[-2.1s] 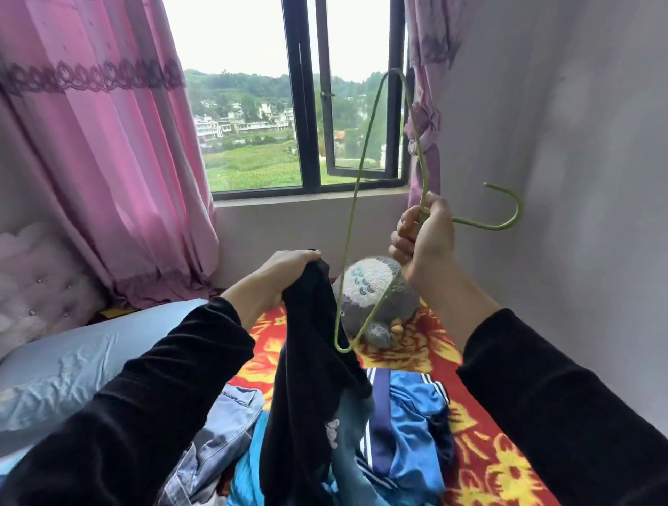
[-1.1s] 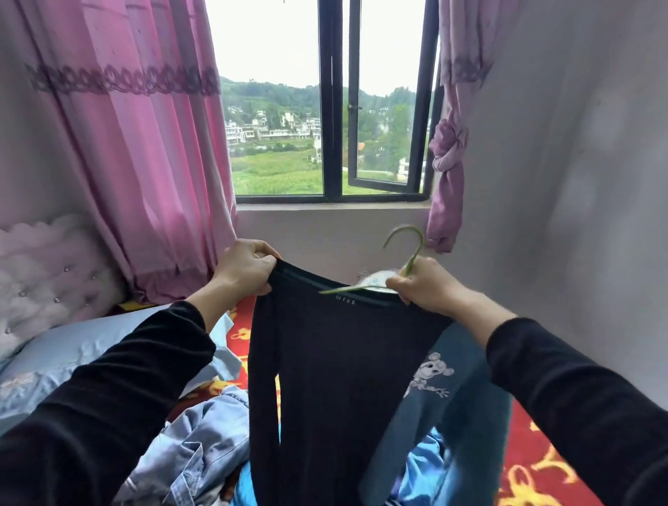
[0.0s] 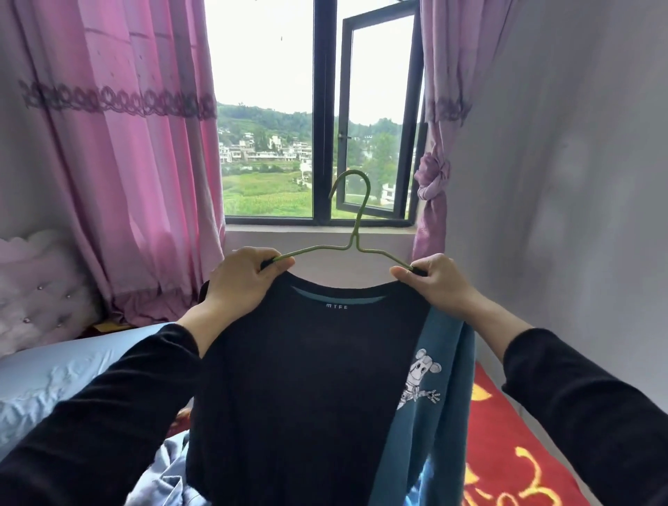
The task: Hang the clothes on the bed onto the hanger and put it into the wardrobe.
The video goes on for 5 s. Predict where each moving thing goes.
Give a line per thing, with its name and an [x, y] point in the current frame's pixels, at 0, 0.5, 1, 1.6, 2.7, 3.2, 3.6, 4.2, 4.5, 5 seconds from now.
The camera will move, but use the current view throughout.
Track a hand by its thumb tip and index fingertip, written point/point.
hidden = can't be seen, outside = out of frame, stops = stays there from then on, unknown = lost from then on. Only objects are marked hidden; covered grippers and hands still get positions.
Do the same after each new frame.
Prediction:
black and teal sweatshirt: [334, 396] [327, 390] [308, 422] outside hidden hidden hidden hidden hidden hidden
green wire hanger: [350, 256] [336, 257] [293, 256] outside hidden hidden hidden hidden hidden hidden
left hand: [290, 253]/[267, 279] [279, 260]/[256, 284] [227, 274]/[220, 295] unknown
right hand: [390, 268]/[424, 289] [326, 234]/[367, 262] [277, 227]/[333, 256] unknown

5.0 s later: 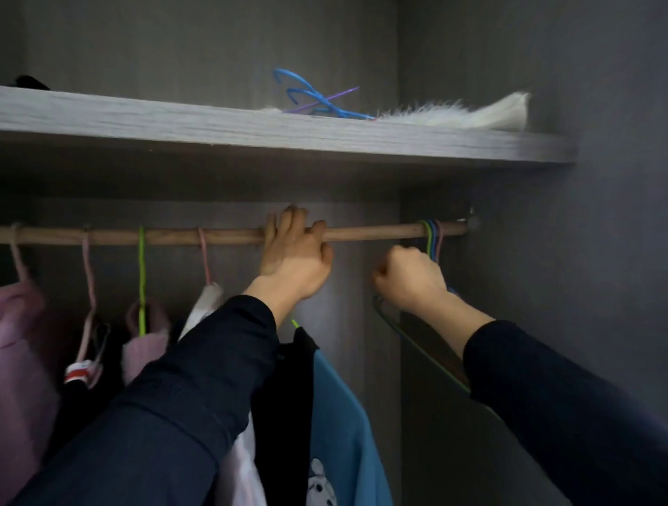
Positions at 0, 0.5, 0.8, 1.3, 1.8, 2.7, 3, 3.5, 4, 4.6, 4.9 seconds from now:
green wire hanger: [295, 324] [266, 293] [266, 293] [266, 293] hidden hidden hidden hidden hidden hidden hidden
green wire hanger: [423, 323] [444, 335] [443, 329] [492, 437] hidden hidden hidden hidden hidden hidden hidden
left hand: [326, 241]/[322, 217] [337, 247]/[327, 221] [338, 246]/[328, 221] [383, 260]/[361, 235] outside unknown
right hand: [376, 268]/[389, 265] [432, 290]/[429, 275] [410, 266]/[416, 268] [450, 340]/[462, 367] unknown

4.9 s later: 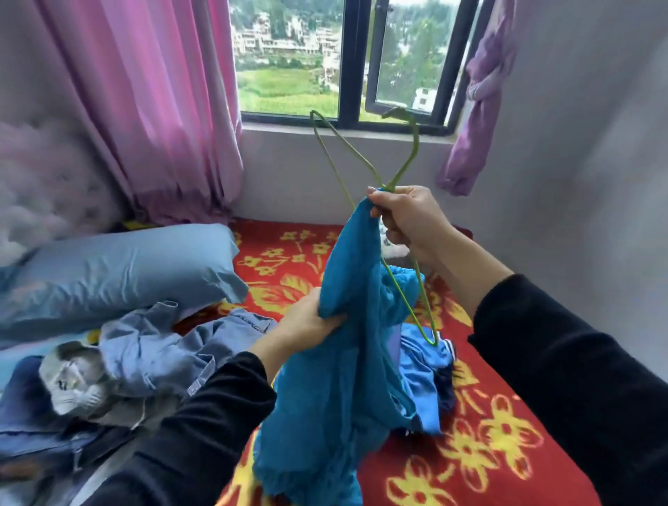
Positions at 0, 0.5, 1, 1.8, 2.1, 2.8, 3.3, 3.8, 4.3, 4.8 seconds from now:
green wire hanger: [381, 219] [445, 299] [446, 273] [453, 271] [422, 280] [410, 264] [503, 206] [489, 185] [478, 203] [474, 247]
teal sleeveless dress: [334, 370] [333, 333] [359, 315] [354, 344] [348, 347] [359, 363] [367, 320] [369, 312] [359, 311] [323, 304]
left hand: [345, 316]/[334, 299] [343, 200]/[345, 211] [340, 203]/[321, 207] [379, 188]/[387, 184] [388, 191]/[398, 187] [329, 350]/[329, 359] [305, 150]/[305, 148] [333, 181]/[332, 190] [331, 150]/[360, 133] [326, 161]/[338, 137]
right hand: [366, 192]/[372, 205] [393, 229]/[401, 248] [394, 217]/[401, 228] [427, 238]/[431, 234] [387, 246]/[386, 236] [386, 215]/[395, 216] [469, 176]/[475, 178] [459, 139]/[469, 163] [473, 137]/[468, 181] [491, 211]/[499, 237]

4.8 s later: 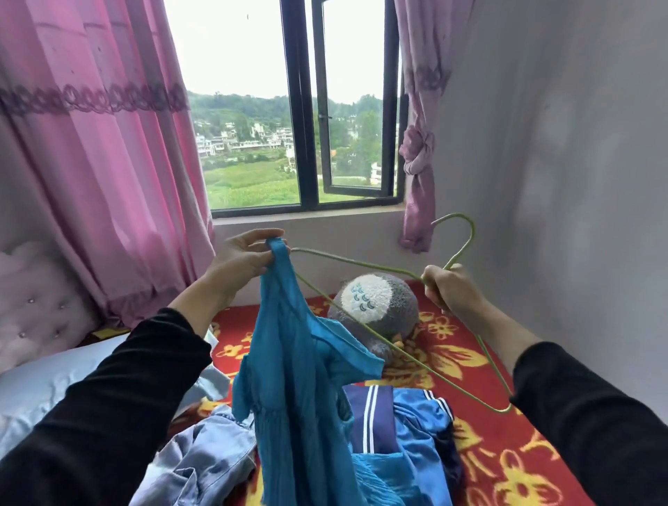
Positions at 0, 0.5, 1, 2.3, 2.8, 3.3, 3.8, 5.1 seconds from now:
green wire hanger: [417, 308] [345, 296] [324, 255] [234, 287] [261, 248] [219, 205] outside hidden
teal sleeveless dress: [297, 386] [327, 411] [303, 406] [295, 397] [289, 369] [254, 371] outside hidden
left hand: [279, 257]/[285, 236] [305, 278]/[309, 282] [290, 253]/[286, 261] [196, 288]/[194, 297] [214, 252]/[211, 265] [133, 215]/[133, 223] outside unknown
right hand: [424, 275]/[433, 297] [347, 251]/[364, 272] [333, 364]/[365, 375] [377, 269]/[363, 267] [329, 212]/[318, 210] [257, 157]/[274, 192] outside unknown

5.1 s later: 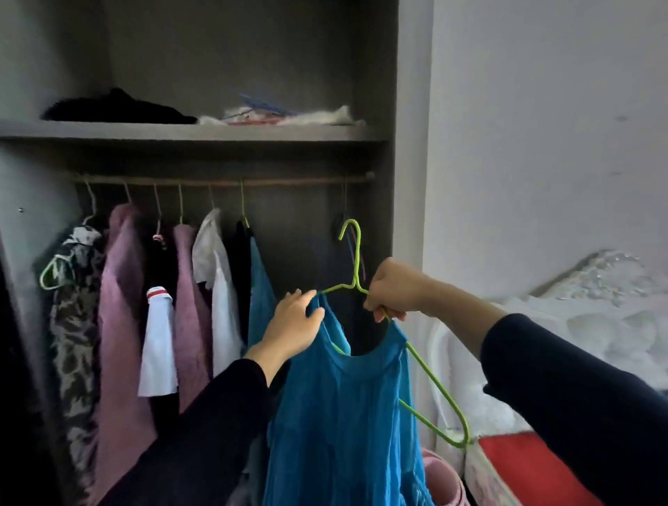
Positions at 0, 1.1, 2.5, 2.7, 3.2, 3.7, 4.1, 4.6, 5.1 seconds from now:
green wire hanger: [365, 318] [276, 224] [276, 234] [276, 234] [276, 234] [276, 234] hidden hidden hidden
teal sleeveless dress: [344, 423] [275, 262] [277, 275] [277, 275] [277, 275] [277, 275] hidden hidden hidden
blue wire hanger: [345, 209] [345, 209] [334, 236] [325, 238] [319, 260] [423, 379] outside hidden hidden
left hand: [319, 306]/[313, 287] [249, 193]/[247, 169] [254, 202]/[246, 173] [256, 203]/[246, 173] [267, 206]/[258, 185] [348, 290]/[350, 272] outside unknown
right hand: [373, 303]/[377, 316] [269, 204]/[272, 211] [316, 201]/[323, 198] [310, 205]/[314, 204] [302, 219]/[305, 225] [420, 330]/[419, 338] outside unknown

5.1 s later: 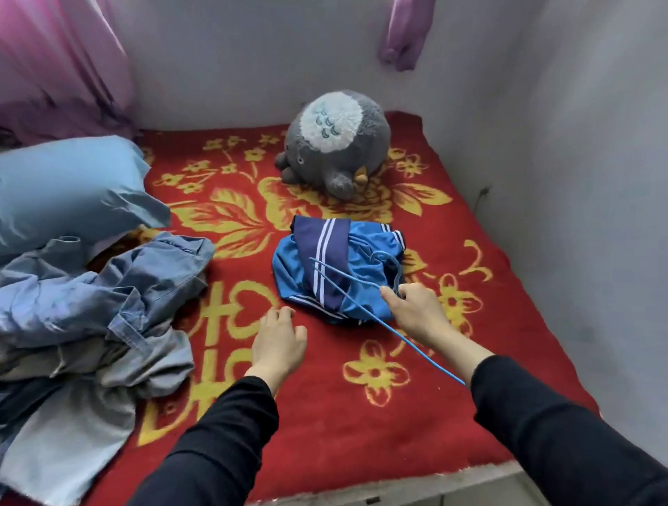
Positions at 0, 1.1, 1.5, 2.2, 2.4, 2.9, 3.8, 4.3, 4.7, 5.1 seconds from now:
blue wire hanger: [381, 308] [389, 288] [401, 230] outside [488, 84] [446, 119] [373, 232] [354, 212] [339, 246] [319, 256]
blue polo shirt with striped navy collar: [339, 266] [347, 255] [354, 225] [366, 169] [361, 197] [333, 254] [333, 270] [331, 291] [331, 305] [325, 310]
left hand: [297, 323]/[290, 309] [337, 256]/[331, 259] [360, 120]/[356, 136] [273, 17]/outside [264, 47]/[263, 66] [297, 75]/[301, 90] [309, 59]/[303, 114] [278, 163]/[279, 166] [261, 172]/[278, 179] [239, 166]/[260, 170]
right hand: [384, 285]/[405, 309] [374, 277]/[379, 253] [380, 185]/[382, 198] outside outside/[438, 15] [478, 9]/[445, 47] [350, 159]/[350, 183] [340, 154]/[348, 187] [347, 190]/[325, 198] [326, 245]/[339, 252]

